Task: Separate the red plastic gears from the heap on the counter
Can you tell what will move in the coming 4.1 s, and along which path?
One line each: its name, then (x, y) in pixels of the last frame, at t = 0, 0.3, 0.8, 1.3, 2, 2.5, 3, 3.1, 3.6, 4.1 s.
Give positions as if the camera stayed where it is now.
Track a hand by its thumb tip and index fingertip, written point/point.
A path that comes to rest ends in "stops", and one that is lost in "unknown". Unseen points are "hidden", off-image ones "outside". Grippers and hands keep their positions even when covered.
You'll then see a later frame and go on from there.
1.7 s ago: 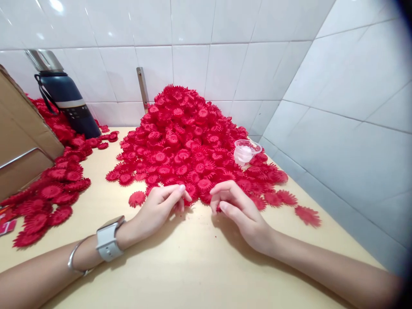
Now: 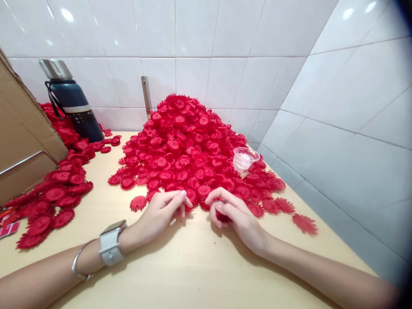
red plastic gear: (222, 217) (224, 215) (222, 211) (218, 209) (225, 198) (219, 194) (216, 204) (220, 205) (213, 211) (218, 217)
right hand: (216, 205)/(211, 206) (218, 205)/(211, 206) (219, 207)/(218, 202) (219, 212)/(215, 201) (214, 197)/(219, 202) (219, 197)/(208, 189) (217, 199)/(206, 194) (216, 200)/(212, 196) (215, 208)/(204, 199) (212, 204)/(207, 206)

